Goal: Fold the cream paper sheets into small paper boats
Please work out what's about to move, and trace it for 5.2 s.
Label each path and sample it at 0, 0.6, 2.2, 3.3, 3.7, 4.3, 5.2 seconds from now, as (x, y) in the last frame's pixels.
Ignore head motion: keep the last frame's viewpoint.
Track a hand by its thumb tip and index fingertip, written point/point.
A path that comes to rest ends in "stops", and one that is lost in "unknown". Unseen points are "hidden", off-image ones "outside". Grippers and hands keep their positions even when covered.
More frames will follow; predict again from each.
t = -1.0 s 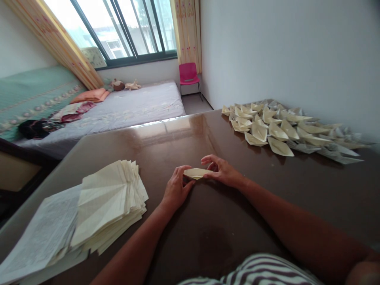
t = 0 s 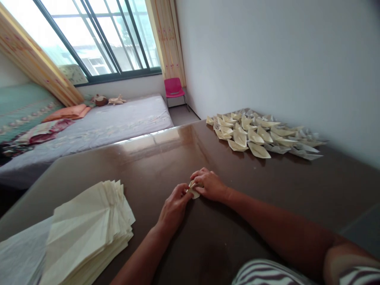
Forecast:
cream paper boat: (194, 192) (203, 142) hidden hidden hidden hidden hidden
cream lined paper sheet: (80, 227) (80, 227) (80, 227) (80, 227) (71, 241) (72, 238) (77, 233)
left hand: (189, 198)/(197, 194) (179, 189)/(185, 185) (180, 188)/(182, 188) (103, 253)/(111, 217) (88, 265)/(98, 232) (76, 273)/(94, 240) (99, 256)/(102, 227)
right hand: (194, 189)/(192, 189) (207, 141)/(209, 141) (239, 102)/(240, 101) (205, 208)/(193, 199) stops

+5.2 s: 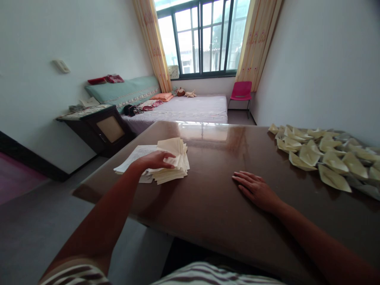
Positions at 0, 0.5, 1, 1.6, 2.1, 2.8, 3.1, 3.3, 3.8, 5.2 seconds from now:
left hand: (174, 167)/(175, 158) (177, 166)/(176, 158) (169, 161)/(172, 159) (165, 170)/(169, 163) (167, 162)/(169, 159) (169, 145)/(172, 138) (168, 145)/(171, 137) (166, 144)/(170, 137) (167, 145)/(172, 139) (175, 143)/(177, 142)
right hand: (240, 187)/(232, 178) (240, 188)/(232, 178) (240, 189)/(232, 179) (240, 190)/(232, 179) (240, 191)/(232, 180) (241, 192)/(232, 181) (241, 192)/(233, 180) (241, 192)/(233, 181) (242, 192)/(233, 181) (191, 147)/(188, 145)

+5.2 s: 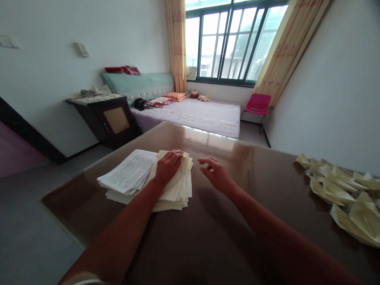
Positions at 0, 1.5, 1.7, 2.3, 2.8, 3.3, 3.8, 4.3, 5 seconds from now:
cream lined paper sheet: (172, 179) (171, 177) (171, 178) (171, 180) (171, 182) (176, 176) (177, 173) (191, 169) (251, 202)
left hand: (182, 159)/(184, 157) (178, 157)/(179, 158) (179, 158)/(182, 157) (179, 160)/(181, 160) (181, 162)/(187, 158) (178, 159)/(179, 158) (177, 158)/(174, 144) (175, 151)/(176, 148) (234, 200)/(248, 196)
right hand: (202, 170)/(199, 167) (190, 159)/(188, 156) (186, 162)/(184, 167) (187, 162)/(184, 165) (187, 162)/(186, 167) (189, 159)/(189, 160) (191, 158)/(192, 162) (204, 150)/(203, 157) (261, 187)/(259, 177)

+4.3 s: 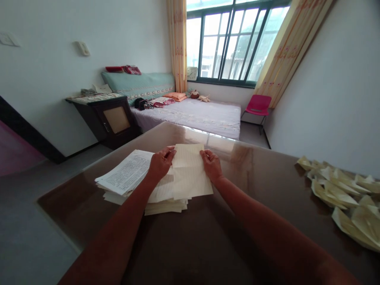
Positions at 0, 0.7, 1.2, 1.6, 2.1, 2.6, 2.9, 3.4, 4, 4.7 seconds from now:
cream lined paper sheet: (191, 170) (251, 204) (250, 194) (249, 192) (243, 192) (244, 192) (246, 191) (244, 192) stops
left hand: (175, 152)/(176, 148) (234, 202)/(249, 198) (237, 201)/(239, 198) (234, 191)/(232, 175) (236, 196)/(240, 190) (241, 214)/(243, 210) (238, 210)/(241, 206) (234, 203)/(239, 200) (233, 198)/(237, 197) (231, 197)/(232, 191)
right hand: (204, 151)/(203, 158) (262, 189)/(260, 179) (276, 192)/(266, 186) (264, 194)/(259, 190) (250, 205)/(242, 192) (249, 204)/(240, 190) (240, 222)/(237, 193) (246, 210)/(246, 189) (252, 207)/(248, 206) (252, 191)/(251, 196)

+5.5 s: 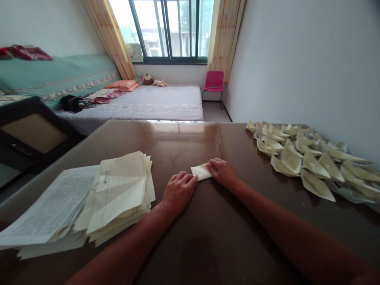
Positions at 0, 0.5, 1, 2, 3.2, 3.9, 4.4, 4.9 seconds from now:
left hand: (196, 184)/(199, 178) (197, 185)/(198, 178) (203, 189)/(205, 180) (199, 189)/(201, 180) (197, 186)/(199, 174) (195, 180)/(198, 169) (195, 180)/(200, 172) (200, 188)/(202, 186)
right hand: (208, 166)/(210, 170) (208, 166)/(211, 169) (208, 166)/(210, 168) (207, 196)/(211, 175) (212, 180)/(213, 165) (213, 178)/(213, 162) (217, 170)/(214, 165) (213, 179)/(212, 167)

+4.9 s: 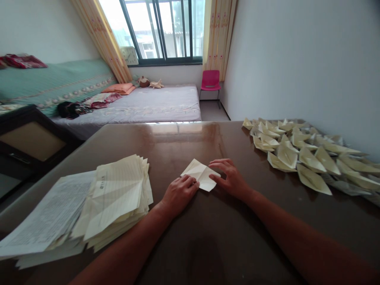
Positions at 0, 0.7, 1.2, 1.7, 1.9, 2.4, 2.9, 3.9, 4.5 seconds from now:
left hand: (197, 188)/(199, 186) (194, 191)/(200, 190) (193, 189)/(196, 191) (193, 190)/(195, 191) (193, 190)/(196, 188) (196, 193)/(201, 186) (199, 193)/(205, 185) (198, 194)/(204, 185) (186, 185)/(193, 174)
right hand: (210, 179)/(208, 167) (211, 191)/(207, 189) (207, 177)/(212, 180) (207, 177)/(212, 180) (207, 178)/(212, 180) (207, 177)/(212, 179) (207, 178)/(208, 176) (219, 188)/(215, 186) (208, 187)/(201, 179)

